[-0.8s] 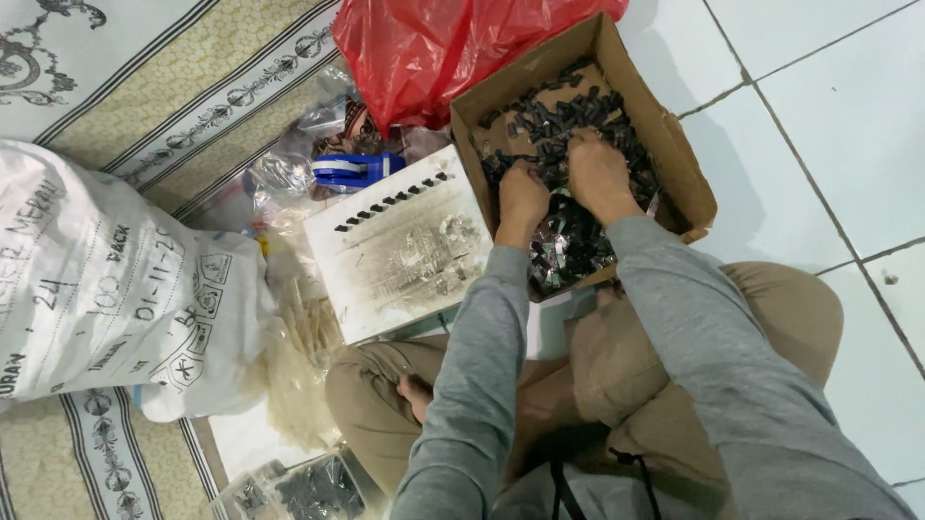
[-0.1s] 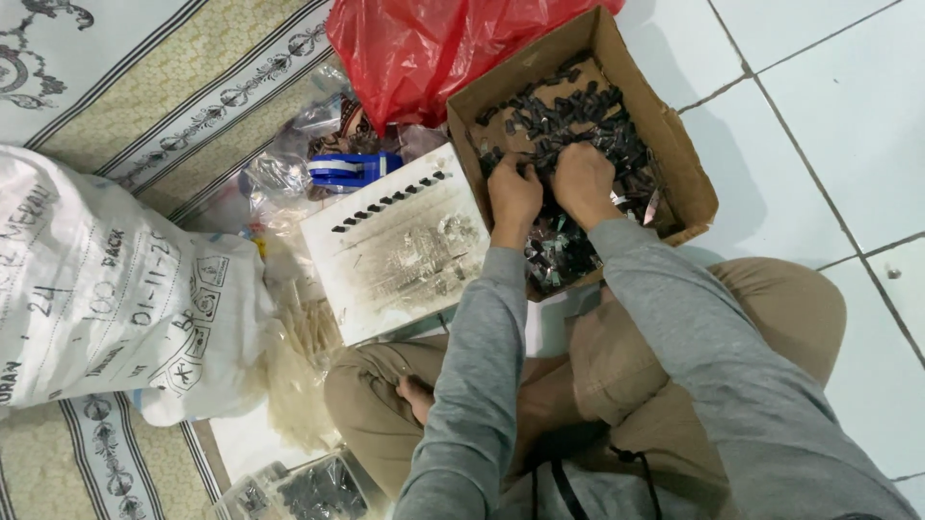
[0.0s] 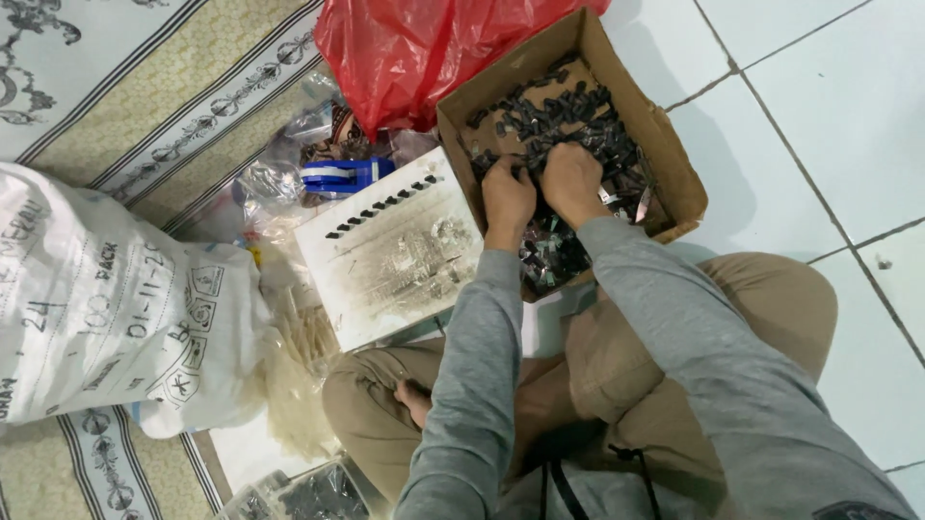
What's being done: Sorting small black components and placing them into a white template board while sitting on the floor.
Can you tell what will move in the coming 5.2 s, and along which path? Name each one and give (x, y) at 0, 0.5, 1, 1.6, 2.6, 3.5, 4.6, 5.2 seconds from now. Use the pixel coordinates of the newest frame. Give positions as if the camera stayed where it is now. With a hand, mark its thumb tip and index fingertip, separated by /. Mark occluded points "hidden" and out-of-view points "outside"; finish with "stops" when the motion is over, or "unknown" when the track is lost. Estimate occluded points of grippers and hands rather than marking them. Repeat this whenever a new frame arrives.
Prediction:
small black plastic component: hidden hidden hidden (528, 206) (467, 320) (472, 319) (307, 255) (314, 256)
left hand: (523, 166)/(522, 161) (521, 172)/(522, 165) (519, 169)/(521, 164) (487, 252)/(489, 239) (469, 316)/(467, 305) (472, 314)/(470, 303) (315, 294)/(288, 277) (325, 284)/(300, 266)
right hand: (557, 168)/(561, 171) (549, 165)/(547, 180) (556, 162)/(552, 178) (537, 220)/(532, 206) (471, 326)/(466, 320) (473, 329)/(464, 323) (316, 253)/(307, 250) (322, 253)/(312, 251)

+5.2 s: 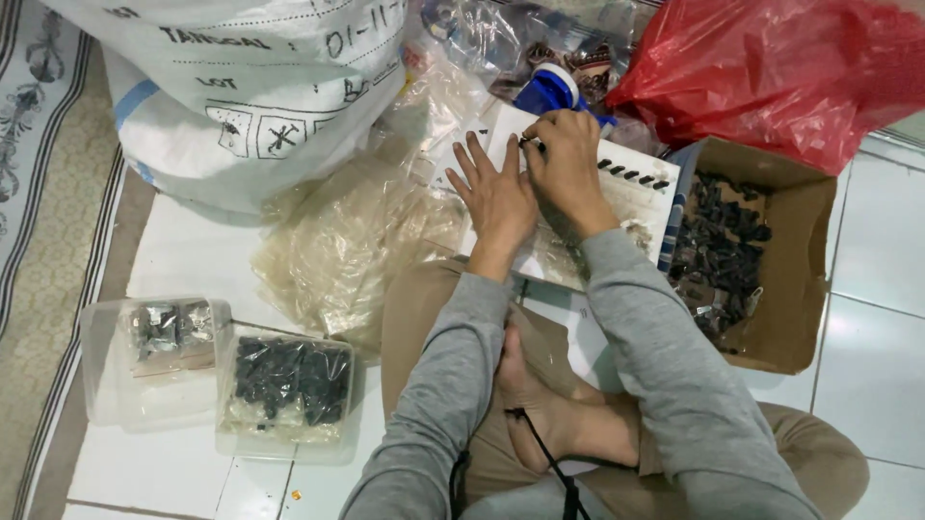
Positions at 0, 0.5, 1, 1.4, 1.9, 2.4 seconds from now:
left hand: (525, 179)/(512, 141) (524, 180)/(513, 143) (519, 183)/(512, 146) (515, 200)/(507, 164) (530, 246)/(518, 211) (540, 265)/(533, 232)
right hand: (528, 147)/(528, 137) (531, 151)/(532, 136) (565, 269)/(566, 261) (576, 313)/(578, 286) (562, 318)/(569, 281) (567, 329)/(580, 290)

